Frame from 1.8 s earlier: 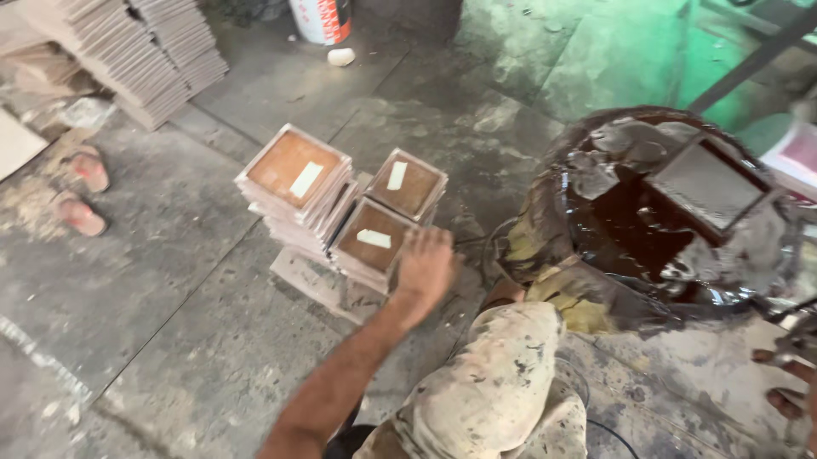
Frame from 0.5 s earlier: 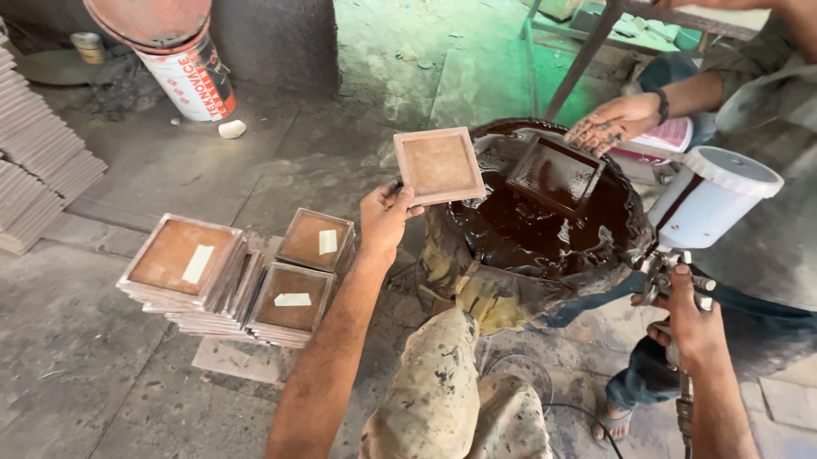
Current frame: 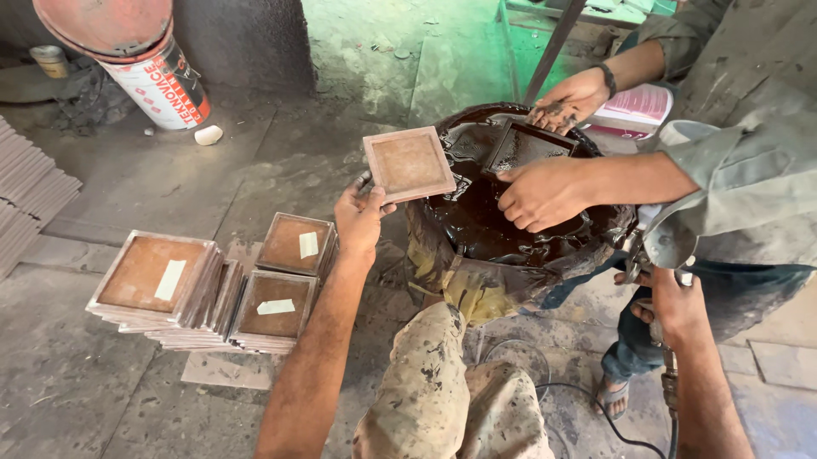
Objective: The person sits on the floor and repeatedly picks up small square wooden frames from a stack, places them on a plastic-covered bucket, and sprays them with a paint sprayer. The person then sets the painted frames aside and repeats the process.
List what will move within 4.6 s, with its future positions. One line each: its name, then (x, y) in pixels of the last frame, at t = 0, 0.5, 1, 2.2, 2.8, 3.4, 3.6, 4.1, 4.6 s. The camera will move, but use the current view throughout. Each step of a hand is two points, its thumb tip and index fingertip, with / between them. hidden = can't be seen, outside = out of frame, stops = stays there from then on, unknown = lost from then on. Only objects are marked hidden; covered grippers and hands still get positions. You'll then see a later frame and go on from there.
paint spray gun with white cup: (648, 249) (651, 245) (663, 229) outside outside outside outside outside outside
plastic-covered round bucket turntable: (517, 210) (517, 210) (517, 210) (525, 205) (530, 205) (536, 192) (538, 187) (537, 182) (535, 173)
small square wooden frame: (408, 164) (431, 170) (530, 165) (596, 158) stops
left hand: (379, 188)/(375, 175) (397, 191)/(394, 179) (481, 180)/(477, 168) (451, 226)/(438, 201) (483, 261)/(466, 233) (536, 285)/(526, 249) (516, 263)/(497, 220) (532, 288)/(515, 238) (566, 296)/(560, 250)
right hand: (660, 243)/(634, 255) (662, 248)/(640, 256) (663, 252)/(638, 263) outside/(800, 317) outside/(792, 250) outside outside outside outside

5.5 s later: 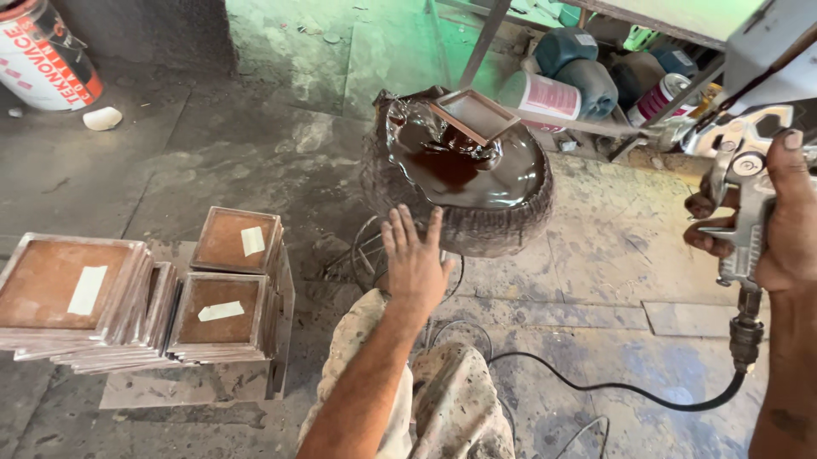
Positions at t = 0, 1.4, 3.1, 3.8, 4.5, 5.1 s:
paint spray gun with white cup: (753, 140) (800, 238) hidden hidden hidden (563, 238)
left hand: (454, 259)/(434, 206) (481, 305)/(502, 259) unknown
right hand: (801, 158)/(724, 191) outside/(763, 258) unknown

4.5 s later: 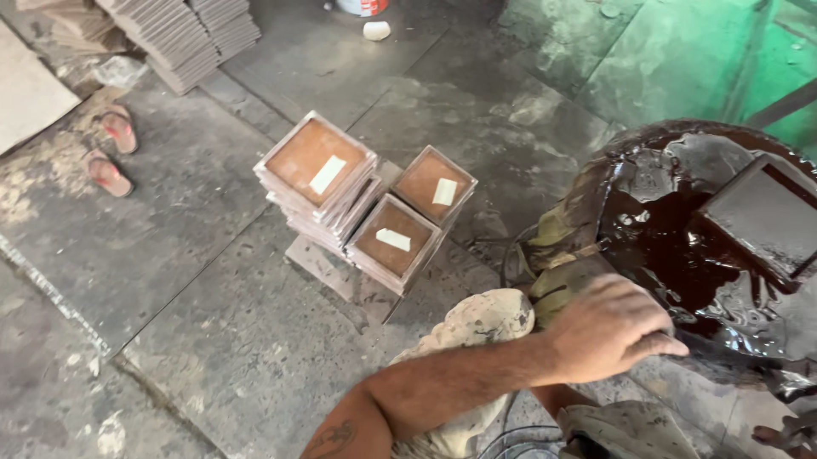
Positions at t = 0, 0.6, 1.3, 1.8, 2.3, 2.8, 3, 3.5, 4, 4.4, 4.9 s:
plastic-covered round bucket turntable: (696, 255) (696, 255) (696, 255) (696, 255) (706, 248) (722, 258) (720, 258) (713, 258) (727, 266) (737, 257) (741, 245)
small square wooden frame: (433, 185) (434, 179) (644, 142) outside outside stops
left hand: (677, 360)/(659, 337) (449, 197)/(447, 182) (539, 120)/(534, 136) (700, 196)/(699, 194) (622, 143)/(613, 147) (616, 162)/(606, 158) (606, 172)/(596, 174) (619, 222)/(601, 205) (644, 298)/(614, 275) (679, 362)/(669, 307) (643, 317)/(630, 259)
right hand: (811, 393)/(778, 387) outside/(775, 421) outside/(767, 416) outside/(759, 422) outside outside outside outside outside outside outside

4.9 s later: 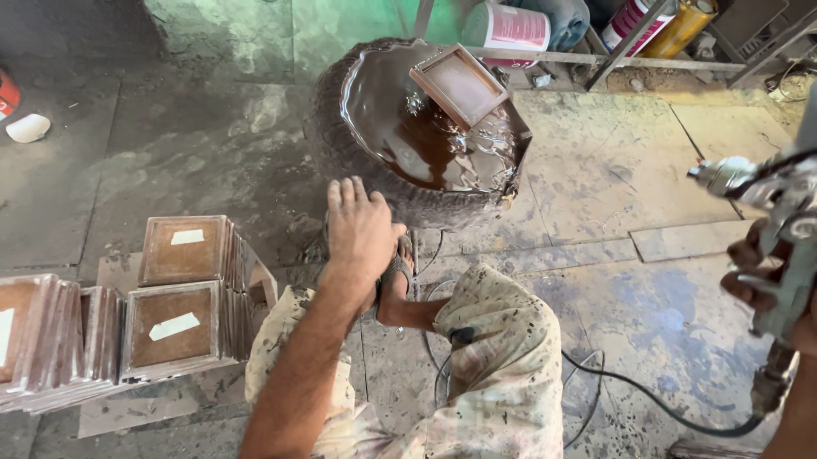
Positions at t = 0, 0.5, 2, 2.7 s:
paint spray gun with white cup: (785, 198) (781, 189) (690, 34) (785, 150)
left hand: (407, 228)/(369, 194) (461, 259)/(436, 219) (467, 294)/(470, 211) (453, 275)/(468, 225)
right hand: (784, 255)/(758, 250) (764, 235)/(738, 223) (735, 36)/(653, 79) outside/(747, 195)

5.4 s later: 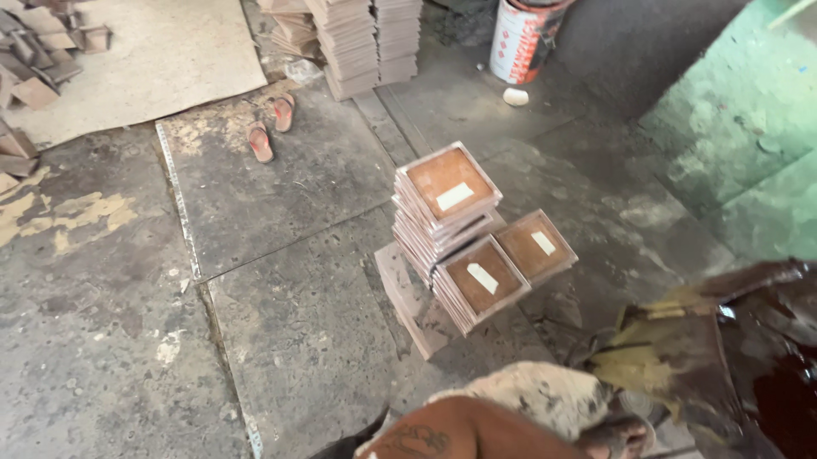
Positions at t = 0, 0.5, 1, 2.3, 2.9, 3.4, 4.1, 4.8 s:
plastic-covered round bucket turntable: (728, 363) (728, 363) (728, 363) (728, 363) outside outside outside outside
small square wooden frame: (535, 247) (535, 247) (535, 245) outside outside stops
left hand: outside outside/(736, 428) (544, 278)/(547, 260) outside outside/(780, 432) outside outside outside

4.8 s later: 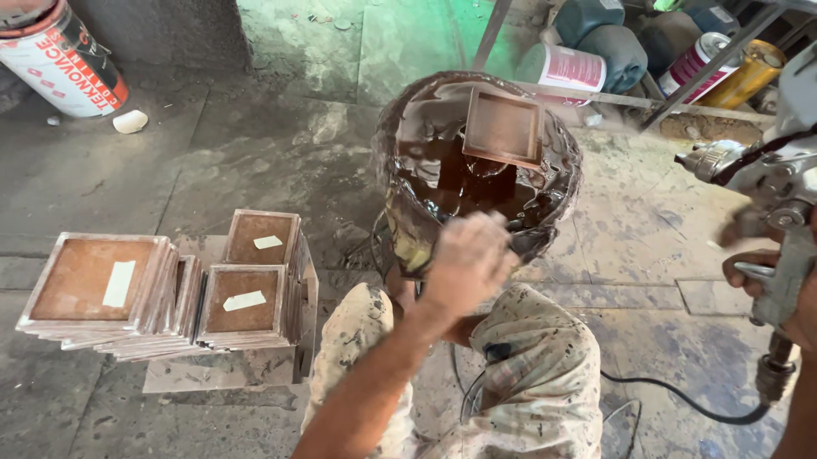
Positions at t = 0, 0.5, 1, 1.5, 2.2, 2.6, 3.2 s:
paint spray gun with white cup: (781, 179) outside outside outside outside outside (809, 85)
plastic-covered round bucket turntable: (476, 168) (481, 173) (482, 175) (476, 158) (481, 151) stops
left hand: (509, 254)/(500, 234) (433, 211)/(409, 186) (473, 249)/(444, 216) (512, 272)/(501, 235) (474, 251)/(468, 200) (512, 291)/(494, 226) (494, 279)/(488, 216)
right hand: outside/(730, 215) outside/(768, 239) outside/(790, 322) outside/(797, 308) outside/(802, 202) outside/(777, 144) outside/(770, 115)

